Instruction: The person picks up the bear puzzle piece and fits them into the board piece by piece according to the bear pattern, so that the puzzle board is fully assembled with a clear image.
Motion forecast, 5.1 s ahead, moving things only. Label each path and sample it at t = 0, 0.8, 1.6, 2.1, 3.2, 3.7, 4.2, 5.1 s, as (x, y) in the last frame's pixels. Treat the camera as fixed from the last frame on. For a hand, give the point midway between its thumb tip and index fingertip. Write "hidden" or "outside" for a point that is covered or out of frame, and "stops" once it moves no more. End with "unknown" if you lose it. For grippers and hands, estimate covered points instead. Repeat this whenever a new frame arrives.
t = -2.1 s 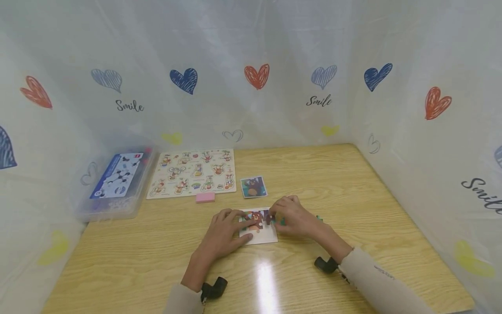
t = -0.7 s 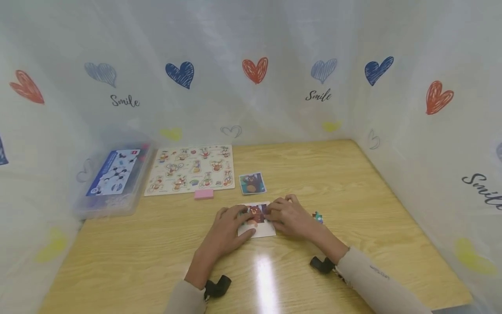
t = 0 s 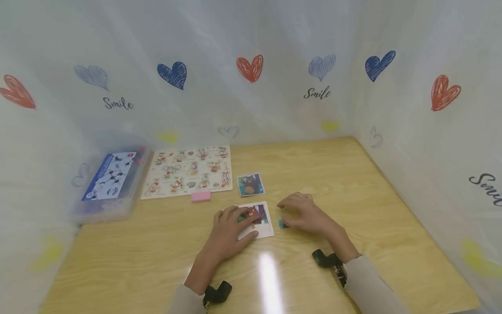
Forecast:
teal puzzle piece with orange edge: (282, 223) (283, 223) (280, 218) (276, 217) (262, 221) (257, 224) (251, 225) (244, 228)
left hand: (255, 226) (242, 227) (242, 228) unknown
right hand: (278, 216) (281, 224) (278, 222) (275, 223) (261, 224) (254, 226) (248, 225) (242, 231)

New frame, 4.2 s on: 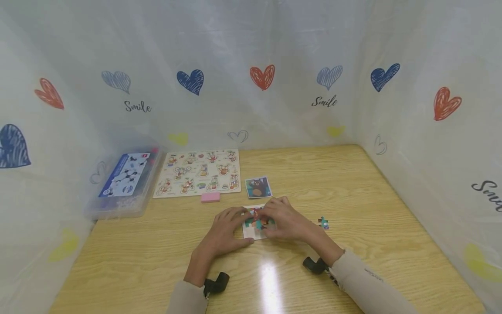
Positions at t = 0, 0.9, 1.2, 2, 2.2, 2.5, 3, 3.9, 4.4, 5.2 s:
teal puzzle piece with orange edge: (260, 225) (252, 227) stops
right hand: (257, 225) (251, 231) (251, 231) (249, 236) (249, 236) (249, 233) (264, 223) (303, 224) stops

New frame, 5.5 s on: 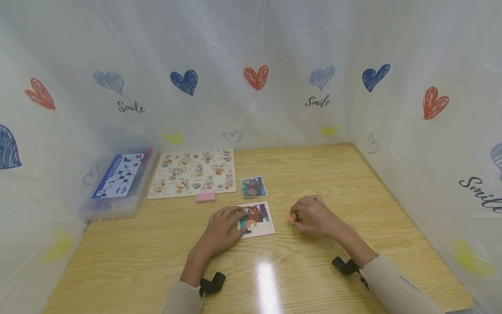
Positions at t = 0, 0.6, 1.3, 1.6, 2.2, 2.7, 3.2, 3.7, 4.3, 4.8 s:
orange and brown puzzle piece: (293, 217) (284, 217) (276, 217) (273, 218) (267, 218) (263, 222) (257, 225) (255, 226) stops
right hand: (292, 223) (282, 222) (272, 222) (272, 222) (267, 222) (261, 225) (254, 228) (253, 231) stops

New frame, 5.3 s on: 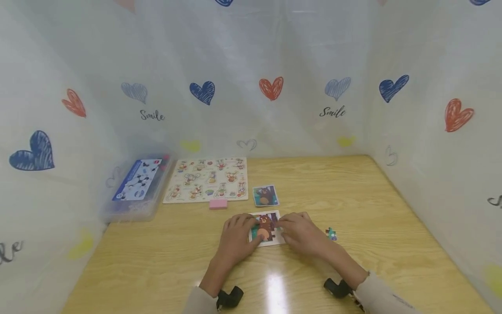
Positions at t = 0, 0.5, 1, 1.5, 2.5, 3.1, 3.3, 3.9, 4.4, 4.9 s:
teal, purple and brown puzzle piece: (331, 234) (331, 233) (331, 232) (333, 233) (337, 230) (333, 228) (333, 230) (319, 228) (309, 226) (304, 225)
right hand: (276, 234) (309, 228) (325, 233) (329, 238) (338, 232) (333, 231) (334, 233) (320, 231) (310, 231) (304, 230)

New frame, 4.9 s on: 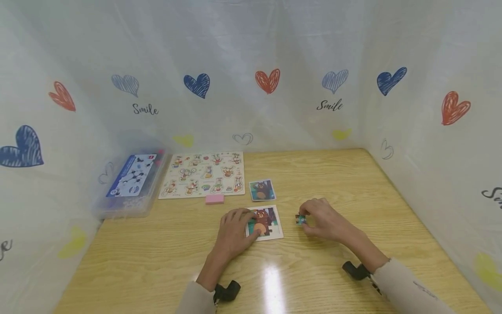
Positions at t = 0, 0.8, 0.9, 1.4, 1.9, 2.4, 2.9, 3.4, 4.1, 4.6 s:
teal, purple and brown puzzle piece: (301, 219) (291, 220) (290, 221) (286, 222) (282, 225) (279, 227) (278, 227) (275, 228) stops
right hand: (302, 224) (292, 224) (291, 224) (287, 226) (283, 228) (280, 230) (279, 231) (276, 232) (274, 232) (272, 232)

